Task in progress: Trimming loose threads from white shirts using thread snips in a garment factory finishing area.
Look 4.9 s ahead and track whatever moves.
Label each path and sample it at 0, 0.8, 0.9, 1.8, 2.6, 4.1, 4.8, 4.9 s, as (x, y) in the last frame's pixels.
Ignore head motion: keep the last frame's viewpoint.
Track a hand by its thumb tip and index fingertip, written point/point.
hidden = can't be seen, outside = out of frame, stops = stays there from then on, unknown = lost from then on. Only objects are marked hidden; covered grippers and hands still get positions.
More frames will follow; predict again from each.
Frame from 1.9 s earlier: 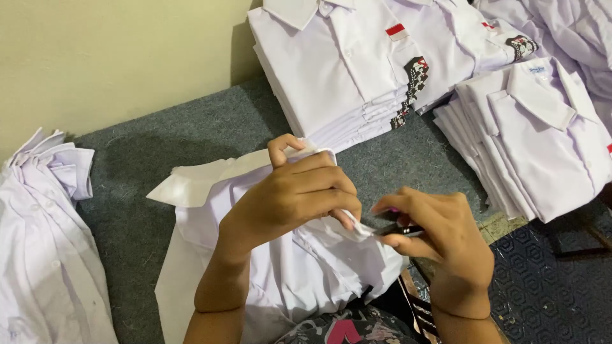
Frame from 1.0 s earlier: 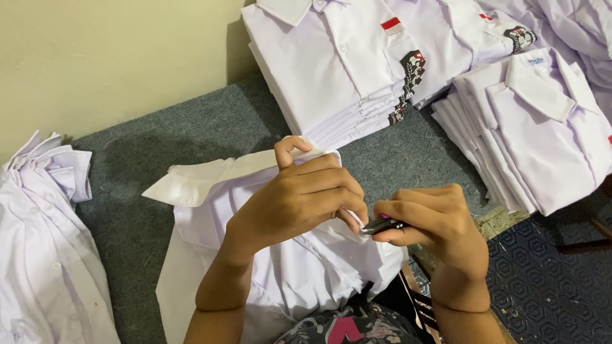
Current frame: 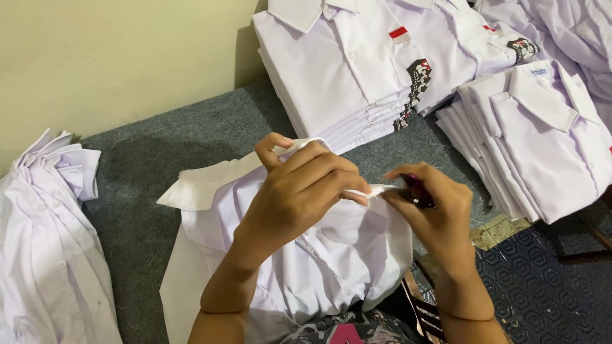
white collared shirt: (296, 254) (300, 240) (299, 240) (302, 239) (301, 242) (300, 248) stops
black and pink thread snips: (416, 191) (405, 208) (404, 209) (404, 210) (428, 195) (430, 206) (421, 197) (413, 213)
left hand: (372, 178)/(355, 192) (377, 181)/(358, 185) (377, 181)/(358, 185) (378, 182)/(361, 187) (378, 201)/(360, 175) (391, 198)/(364, 203) (375, 194)/(360, 204) (373, 192)/(353, 201)
right hand: (380, 192)/(393, 179) (391, 214)/(394, 209) (389, 219)/(391, 203) (387, 220)/(397, 211) (394, 218)/(395, 193) (390, 204)/(391, 206) (421, 210)/(407, 188) (413, 226)/(399, 206)

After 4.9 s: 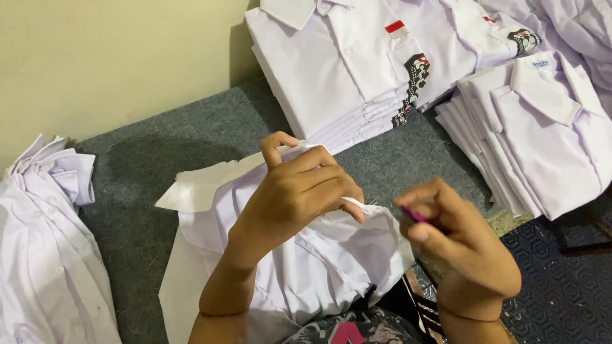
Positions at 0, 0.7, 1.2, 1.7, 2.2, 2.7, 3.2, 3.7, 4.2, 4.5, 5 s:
white collared shirt: (295, 253) (295, 251) (297, 252) (298, 251) (297, 250) (299, 250) (300, 250) (300, 249) (303, 250) (302, 253) (306, 241)
black and pink thread snips: (413, 215) (400, 220) (398, 222) (399, 222) (400, 221) (421, 214) (404, 220) (413, 215) (424, 196) (494, 179) (411, 177)
left hand: (371, 196)/(351, 206) (373, 203)/(349, 204) (375, 210)/(349, 208) (378, 210)/(351, 211) (381, 214)/(351, 211) (380, 206)/(352, 209) (381, 209)/(357, 208) (379, 210)/(357, 208) (378, 201)/(359, 206) (370, 187)/(358, 203) (366, 156)/(363, 144)
right hand: (413, 229)/(399, 208) (393, 231)/(404, 227) (388, 233)/(401, 228) (389, 233)/(403, 228) (390, 230)/(401, 227) (408, 231)/(415, 213) (393, 232)/(405, 226) (402, 224)/(414, 218) (400, 243)/(385, 192) (459, 164)/(455, 172) (378, 179)/(388, 190)

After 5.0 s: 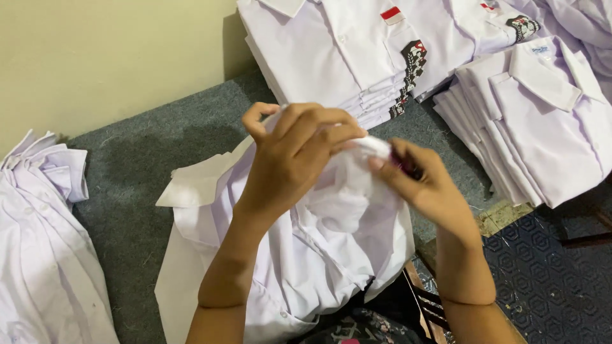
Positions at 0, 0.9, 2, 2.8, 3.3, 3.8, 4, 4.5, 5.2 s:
black and pink thread snips: (405, 164) (442, 128) (436, 175) (405, 175) (412, 166) (436, 162) (429, 171) (415, 177) (401, 189)
left hand: (358, 142)/(354, 129) (331, 158)/(340, 162) (356, 174)/(346, 138) (345, 154)/(351, 155) (366, 178)/(363, 167) (349, 170)/(354, 191) (361, 180)/(350, 192) (354, 179)/(350, 196) (369, 184)/(343, 192)
right hand: (371, 167)/(382, 178) (424, 134)/(432, 160) (404, 153)/(397, 155) (378, 173)/(370, 163) (391, 163)/(382, 161) (445, 176)/(425, 165) (414, 192)/(405, 161) (406, 202)/(388, 156) (391, 208)/(400, 189)

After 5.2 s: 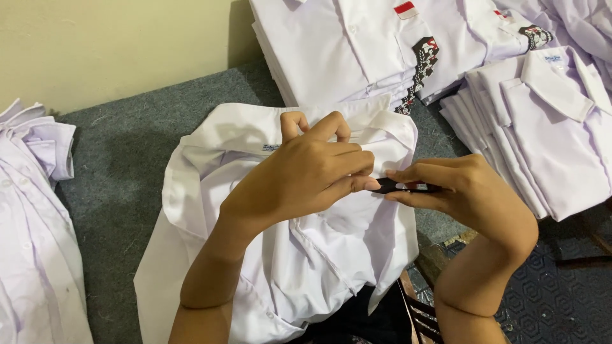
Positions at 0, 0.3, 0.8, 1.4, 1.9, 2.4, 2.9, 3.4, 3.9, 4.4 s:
black and pink thread snips: (405, 186) (402, 185) (405, 184) (382, 177) (382, 177) (413, 159) (387, 170) (407, 153) (411, 148) (407, 173)
left hand: (373, 177)/(345, 183) (373, 173)/(341, 182) (365, 177)/(346, 173) (360, 162)/(343, 160) (360, 155)/(350, 163) (224, 81)/(232, 85) (167, 109)/(163, 100) (366, 190)/(349, 164) (362, 169)/(348, 164) (365, 182)/(344, 174)
right hand: (394, 206)/(405, 187) (393, 204)/(400, 185) (400, 206)/(398, 173) (372, 193)/(386, 173) (374, 189)/(388, 178) (392, 177)/(410, 147) (388, 174)/(365, 157) (390, 156)/(382, 150) (382, 143)/(396, 161) (385, 168)/(372, 160)

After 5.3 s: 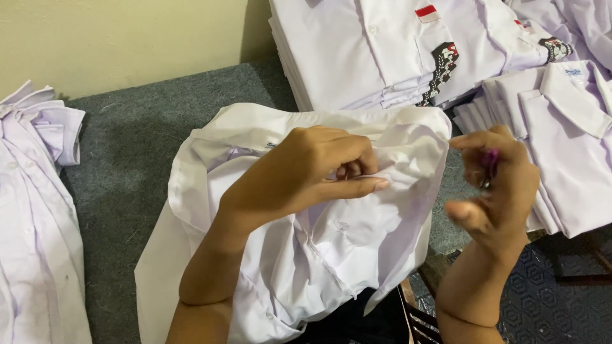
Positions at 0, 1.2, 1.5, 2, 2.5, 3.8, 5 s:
black and pink thread snips: (490, 166) (412, 183) (412, 182) (414, 181) (467, 172) (472, 162) (382, 161)
left hand: (380, 189)/(365, 182) (375, 187)/(373, 189) (377, 186)/(376, 186) (377, 185)/(374, 187) (377, 183)/(372, 189) (378, 151)/(374, 153) (330, 72)/(326, 88)
right hand: (451, 211)/(462, 145) (403, 195)/(413, 167) (402, 195)/(411, 167) (403, 193)/(410, 165) (442, 183)/(459, 154) (422, 159)/(437, 153) (348, 172)/(355, 151)

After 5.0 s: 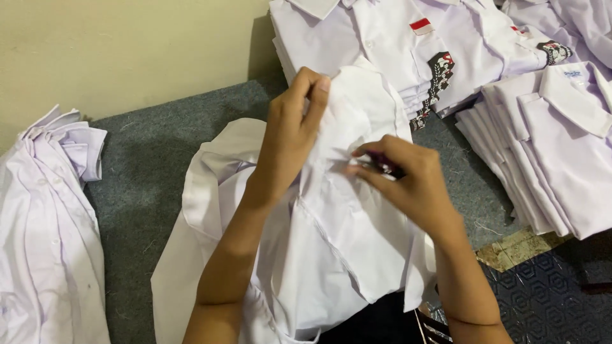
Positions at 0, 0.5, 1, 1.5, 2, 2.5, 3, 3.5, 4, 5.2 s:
black and pink thread snips: (381, 164) (359, 189) (396, 178) (412, 153) (378, 170) (367, 176) (368, 176) (367, 176) (456, 142) (480, 127)
left hand: (326, 84)/(324, 98) (340, 93)/(329, 113) (340, 98)/(327, 117) (366, 176)/(354, 174) (346, 159)/(338, 165) (344, 150)/(334, 161) (336, 149)/(340, 165) (325, 149)/(340, 163) (331, 138)/(332, 157) (332, 162)/(290, 179)
right hand: (349, 176)/(354, 156) (340, 177)/(333, 166) (368, 189)/(374, 196) (380, 156)/(389, 168) (373, 186)/(371, 166) (359, 193)/(364, 177) (357, 189)/(367, 183) (357, 187)/(366, 186) (416, 145)/(419, 136) (450, 116)/(459, 120)

